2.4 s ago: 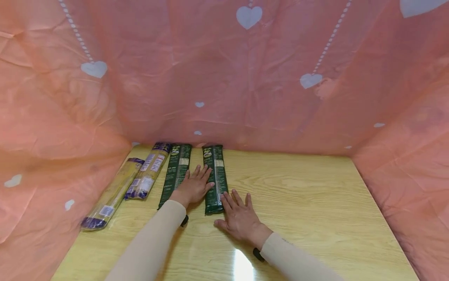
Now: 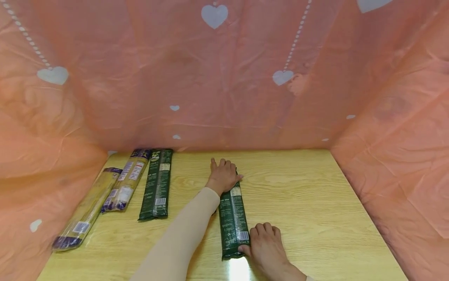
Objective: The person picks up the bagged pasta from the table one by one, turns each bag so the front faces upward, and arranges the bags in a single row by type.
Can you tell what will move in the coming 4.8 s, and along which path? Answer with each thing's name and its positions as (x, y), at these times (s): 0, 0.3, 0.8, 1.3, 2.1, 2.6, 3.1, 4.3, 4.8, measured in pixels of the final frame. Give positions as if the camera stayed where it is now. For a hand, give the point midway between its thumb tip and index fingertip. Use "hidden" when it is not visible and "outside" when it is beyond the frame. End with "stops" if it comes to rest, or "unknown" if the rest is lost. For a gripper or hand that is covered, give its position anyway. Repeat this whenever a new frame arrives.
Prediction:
green Olivoilà pasta bag: (232, 211) (232, 210) (230, 198) (227, 189) (226, 177) (225, 176) (223, 181) (252, 184) (256, 191)
left hand: (235, 172) (233, 168) (231, 152) (230, 145) (224, 140) (221, 140) (220, 141) (243, 145) (250, 161)
right hand: (243, 246) (243, 246) (239, 235) (237, 226) (234, 214) (228, 215) (225, 216) (258, 210) (265, 210)

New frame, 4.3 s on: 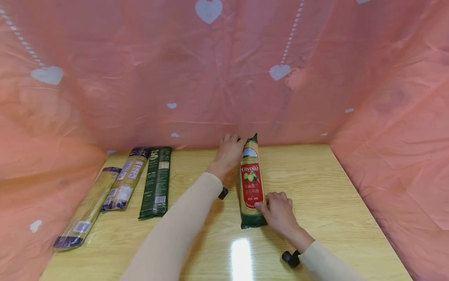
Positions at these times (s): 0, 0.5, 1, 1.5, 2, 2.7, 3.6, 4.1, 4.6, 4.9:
green Olivoilà pasta bag: (250, 180) (255, 188) (255, 187) (254, 186) (265, 182) (287, 177) (297, 174) stops
left hand: (242, 142) (249, 158) (247, 169) (246, 196) (258, 192) (267, 189) (260, 191) (223, 175) (168, 171) (160, 179)
right hand: (257, 206) (264, 206) (265, 203) (250, 197) (260, 194) (283, 188) (295, 184) stops

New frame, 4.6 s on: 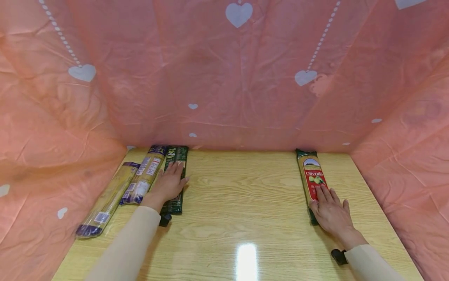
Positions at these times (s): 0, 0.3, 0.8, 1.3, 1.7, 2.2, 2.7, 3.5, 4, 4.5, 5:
green Olivoilà pasta bag: (174, 178) (173, 178) (176, 179) (185, 185) (201, 192) (220, 198) (224, 205) (224, 206) (224, 206) (224, 199) (226, 185)
left hand: (183, 170) (175, 177) (178, 179) (186, 184) (201, 193) (221, 199) (224, 206) (223, 169) (223, 166) (223, 156) (225, 143)
right hand: (312, 193) (311, 193) (312, 193) (311, 192) (285, 192) (246, 209) (235, 228) (235, 236) (235, 234) (234, 232) (234, 218)

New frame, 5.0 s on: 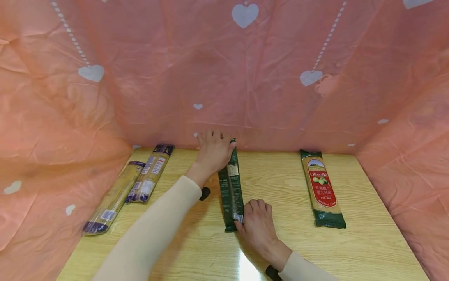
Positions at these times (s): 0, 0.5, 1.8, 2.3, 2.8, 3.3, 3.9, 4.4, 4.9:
green Olivoilà pasta bag: (230, 184) (235, 176) (239, 186) (242, 189) (254, 188) (266, 189) (267, 192) stops
left hand: (229, 142) (229, 144) (236, 145) (243, 155) (254, 156) (264, 157) (263, 160) (261, 173) (259, 188)
right hand: (238, 218) (240, 213) (241, 214) (243, 218) (256, 216) (267, 216) (270, 216) (273, 214) (273, 210)

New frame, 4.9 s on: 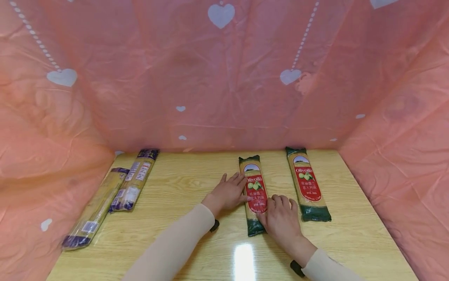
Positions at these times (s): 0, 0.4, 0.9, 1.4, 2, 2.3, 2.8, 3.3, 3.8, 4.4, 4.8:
green Olivoilà pasta bag: (255, 193) (256, 193) (266, 185) (274, 183) stops
purple-ended spaghetti bag with lettering: (135, 179) (135, 179) (135, 179) (135, 179) (135, 179) (135, 179) (135, 179) (136, 178) (137, 177) (156, 183) (159, 184)
left hand: (247, 188) (248, 194) (258, 188) (267, 185) (270, 185) (262, 184) (206, 171) (141, 175) (137, 180) (156, 187) (161, 187)

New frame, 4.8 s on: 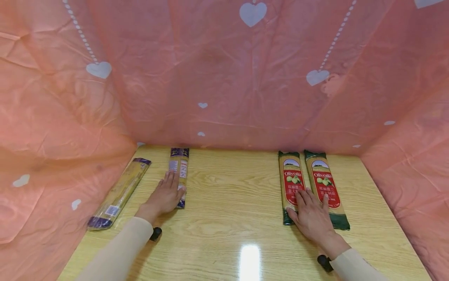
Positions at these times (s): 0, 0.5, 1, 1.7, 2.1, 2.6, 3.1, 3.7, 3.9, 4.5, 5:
purple-ended spaghetti bag with lettering: (177, 176) (194, 183) (214, 191) (236, 208) (237, 209) (236, 208) (237, 208) (237, 204) (237, 201) (237, 189) (239, 180)
left hand: (178, 180) (196, 189) (217, 198) (235, 211) (235, 180) (238, 171) (239, 170) (239, 162) (239, 160) (241, 151) (242, 142)
right hand: (290, 201) (290, 201) (265, 204) (247, 228) (245, 238) (244, 237) (245, 236) (245, 234) (244, 232) (238, 220) (241, 212)

